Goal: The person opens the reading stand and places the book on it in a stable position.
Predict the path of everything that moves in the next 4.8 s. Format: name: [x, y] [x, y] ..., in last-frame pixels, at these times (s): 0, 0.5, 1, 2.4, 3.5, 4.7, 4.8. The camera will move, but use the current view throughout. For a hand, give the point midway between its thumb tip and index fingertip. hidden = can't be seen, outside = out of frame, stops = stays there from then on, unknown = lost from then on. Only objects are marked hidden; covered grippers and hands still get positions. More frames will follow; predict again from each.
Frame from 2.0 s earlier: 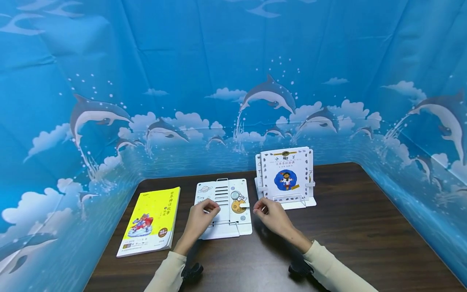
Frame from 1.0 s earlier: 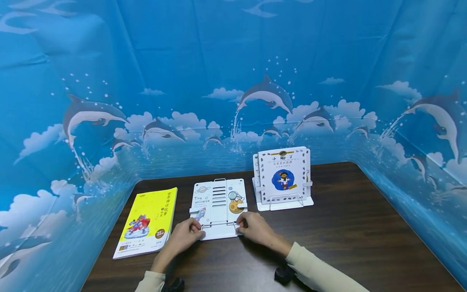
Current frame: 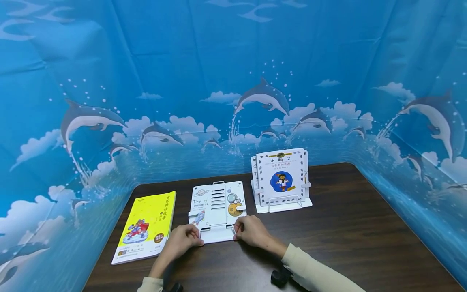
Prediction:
white folding reading stand with space cartoons: [218, 210] [218, 210] [218, 210] [216, 206] [214, 202] [198, 206] [196, 206]
left hand: [195, 240] [196, 240] [189, 218] [184, 203] [181, 197] [178, 182] [180, 180]
right hand: [230, 237] [230, 236] [241, 210] [238, 205] [236, 197] [205, 220] [202, 221]

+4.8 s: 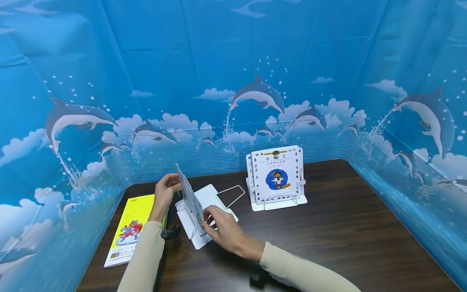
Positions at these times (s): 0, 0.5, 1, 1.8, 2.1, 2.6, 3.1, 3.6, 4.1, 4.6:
white folding reading stand with space cartoons: [191, 206] [190, 204] [191, 204] [190, 203] [189, 202] [187, 204] [192, 206] [197, 204] [202, 199] [207, 190]
left hand: [174, 180] [179, 174] [175, 179] [184, 210] [182, 209] [178, 209] [178, 213] [179, 213] [173, 203] [172, 185]
right hand: [197, 221] [186, 221] [186, 222] [184, 221] [183, 221] [193, 196] [198, 173] [200, 163] [211, 161] [220, 163]

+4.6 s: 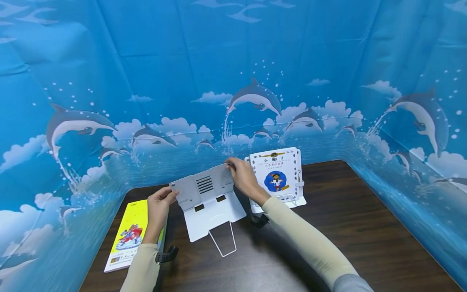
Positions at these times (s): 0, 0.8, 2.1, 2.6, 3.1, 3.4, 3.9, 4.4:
left hand: [172, 188] [177, 178] [177, 178] [177, 178] [177, 179] [177, 180] [177, 181] [177, 185]
right hand: [219, 165] [225, 164] [212, 252] [211, 249] [208, 223] [211, 205] [217, 208] [217, 208]

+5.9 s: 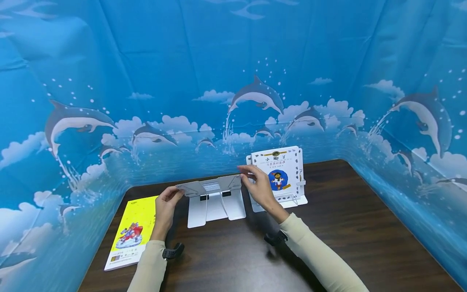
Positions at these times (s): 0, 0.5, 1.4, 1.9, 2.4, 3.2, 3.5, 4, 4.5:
white folding reading stand with space cartoons: [212, 191] [210, 193] [212, 199] [213, 197] [214, 196] [215, 200] stops
left hand: [177, 188] [176, 196] [203, 218] [221, 216] [222, 214] [200, 180] [195, 174] [198, 171] [195, 174]
right hand: [234, 172] [231, 170] [216, 158] [205, 158] [204, 158] [226, 174] [228, 189] [224, 208] [226, 204]

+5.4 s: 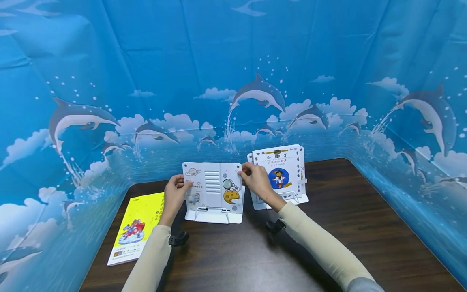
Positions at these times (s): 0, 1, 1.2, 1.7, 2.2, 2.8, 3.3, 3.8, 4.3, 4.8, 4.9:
yellow book: [141, 226] [141, 226] [141, 226] [141, 226] [141, 226] [141, 226] [143, 224] [146, 224] [147, 224] [149, 218] [150, 215]
left hand: [182, 178] [182, 180] [182, 180] [176, 185] [158, 209] [119, 230] [119, 236] [125, 235] [121, 230] [126, 225] [128, 222]
right hand: [233, 172] [232, 162] [232, 163] [233, 165] [206, 208] [174, 229] [166, 231] [167, 232] [169, 230] [171, 224] [173, 221]

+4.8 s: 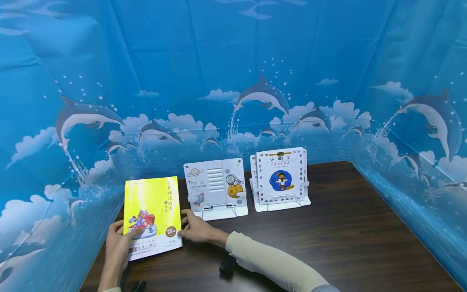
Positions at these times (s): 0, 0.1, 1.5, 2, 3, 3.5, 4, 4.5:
yellow book: [153, 217] [153, 214] [182, 182] [197, 170] [208, 165] [211, 170] [213, 173] [214, 177]
left hand: [128, 224] [130, 221] [159, 191] [174, 180] [188, 172] [189, 178] [188, 181] [189, 185]
right hand: [173, 223] [175, 221] [208, 190] [221, 179] [231, 174] [234, 179] [235, 182] [234, 184]

